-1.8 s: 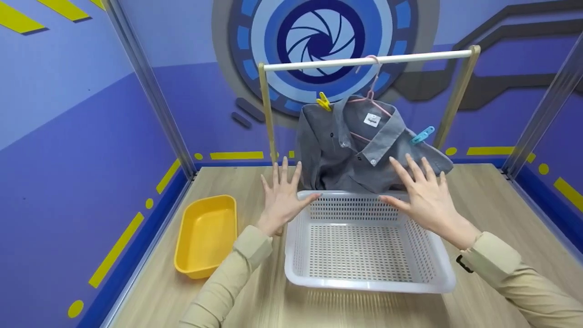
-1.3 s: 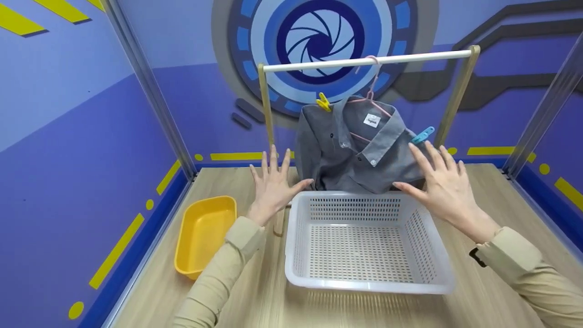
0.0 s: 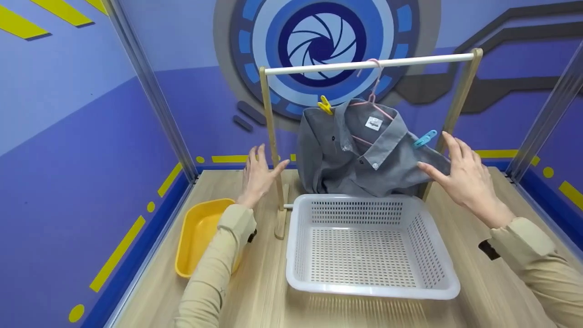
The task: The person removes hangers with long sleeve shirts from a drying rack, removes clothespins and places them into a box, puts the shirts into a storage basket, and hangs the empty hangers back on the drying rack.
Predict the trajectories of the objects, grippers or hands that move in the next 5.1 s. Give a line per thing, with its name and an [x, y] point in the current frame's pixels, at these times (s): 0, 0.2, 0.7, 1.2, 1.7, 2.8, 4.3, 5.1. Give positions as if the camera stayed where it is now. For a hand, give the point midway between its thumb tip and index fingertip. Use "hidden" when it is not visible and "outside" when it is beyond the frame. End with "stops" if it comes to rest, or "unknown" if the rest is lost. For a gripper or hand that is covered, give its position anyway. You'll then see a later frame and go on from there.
gray long sleeve shirt: [367, 159] [367, 159] [367, 159] [367, 159] [367, 159] [365, 159] [365, 155] [372, 147]
pink hanger: [372, 100] [372, 100] [372, 100] [372, 100] [372, 100] [370, 101] [368, 95] [376, 80]
yellow clothespin: [325, 106] [325, 106] [325, 106] [325, 106] [325, 106] [325, 106] [322, 104] [321, 90]
blue clothespin: [425, 138] [425, 138] [425, 138] [425, 138] [425, 138] [425, 138] [425, 131] [441, 120]
right hand: [434, 153] [435, 151] [432, 150] [431, 151] [429, 151] [429, 153] [434, 150] [449, 140]

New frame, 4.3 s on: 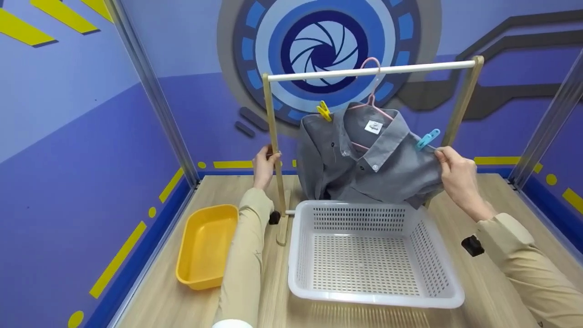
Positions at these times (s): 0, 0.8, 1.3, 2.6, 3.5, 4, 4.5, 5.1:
gray long sleeve shirt: [368, 162] [374, 154] [376, 157] [385, 171] [392, 182] [395, 195] [395, 208] [386, 220]
pink hanger: [371, 102] [379, 88] [380, 90] [381, 105] [385, 118] [383, 138] [380, 158] [372, 174]
yellow clothespin: [324, 111] [323, 97] [318, 103] [313, 129] [315, 150] [318, 176] [322, 196] [319, 206]
blue clothespin: [428, 138] [444, 128] [449, 127] [460, 134] [471, 143] [469, 156] [462, 172] [446, 188]
right hand: [437, 158] [452, 148] [459, 146] [473, 151] [481, 161] [480, 172] [476, 189] [461, 205]

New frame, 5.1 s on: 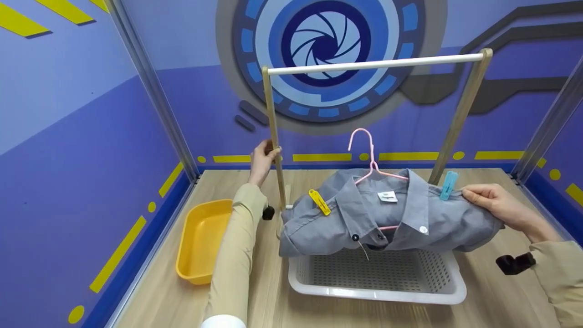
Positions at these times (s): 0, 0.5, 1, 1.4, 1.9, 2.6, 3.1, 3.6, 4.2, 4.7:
pink hanger: [373, 169] [366, 172] [361, 176] stops
blue clothespin: [449, 185] [436, 188] stops
left hand: [284, 148] [284, 149] [284, 149] [284, 149] [284, 149] [283, 149] [277, 153] [285, 160] [306, 176] [312, 185]
right hand: [464, 202] [450, 204] [443, 204] stops

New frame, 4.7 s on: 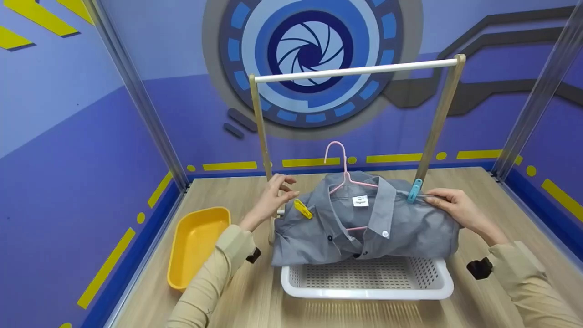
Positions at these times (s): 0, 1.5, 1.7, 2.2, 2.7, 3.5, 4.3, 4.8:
yellow clothespin: [302, 209] [303, 209] [303, 209] [304, 209] [303, 207] [298, 201] [292, 197] [284, 195]
left hand: [300, 190] [306, 208] [306, 208] [305, 206] [303, 203] [298, 196] [295, 197] [288, 196]

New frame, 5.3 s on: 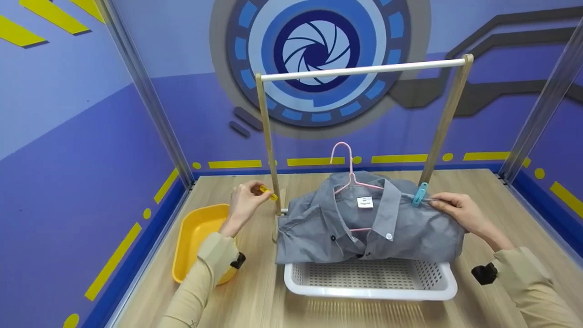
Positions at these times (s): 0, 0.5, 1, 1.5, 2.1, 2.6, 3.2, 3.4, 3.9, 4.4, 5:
yellow clothespin: [269, 193] [245, 192] [225, 197] [214, 206] [215, 223] [214, 233] [216, 241] [216, 243] [216, 247] stops
left hand: [273, 194] [251, 194] [233, 199] [221, 209] [218, 221] [220, 228] [221, 236] [221, 239] [223, 242] [223, 245] [222, 247]

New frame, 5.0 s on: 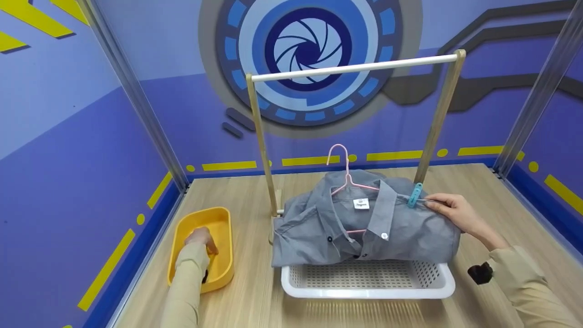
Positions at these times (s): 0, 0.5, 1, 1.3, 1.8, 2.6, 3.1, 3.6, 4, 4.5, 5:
pink hanger: [348, 182] [348, 182] [348, 182] [348, 183] [348, 183] [349, 183] [349, 182] [351, 183] [347, 168] [349, 182] [349, 183]
left hand: [219, 251] [215, 241] [227, 228] [238, 221] [258, 213] [293, 202] [323, 193] [355, 187] [384, 188] [411, 189] [426, 191]

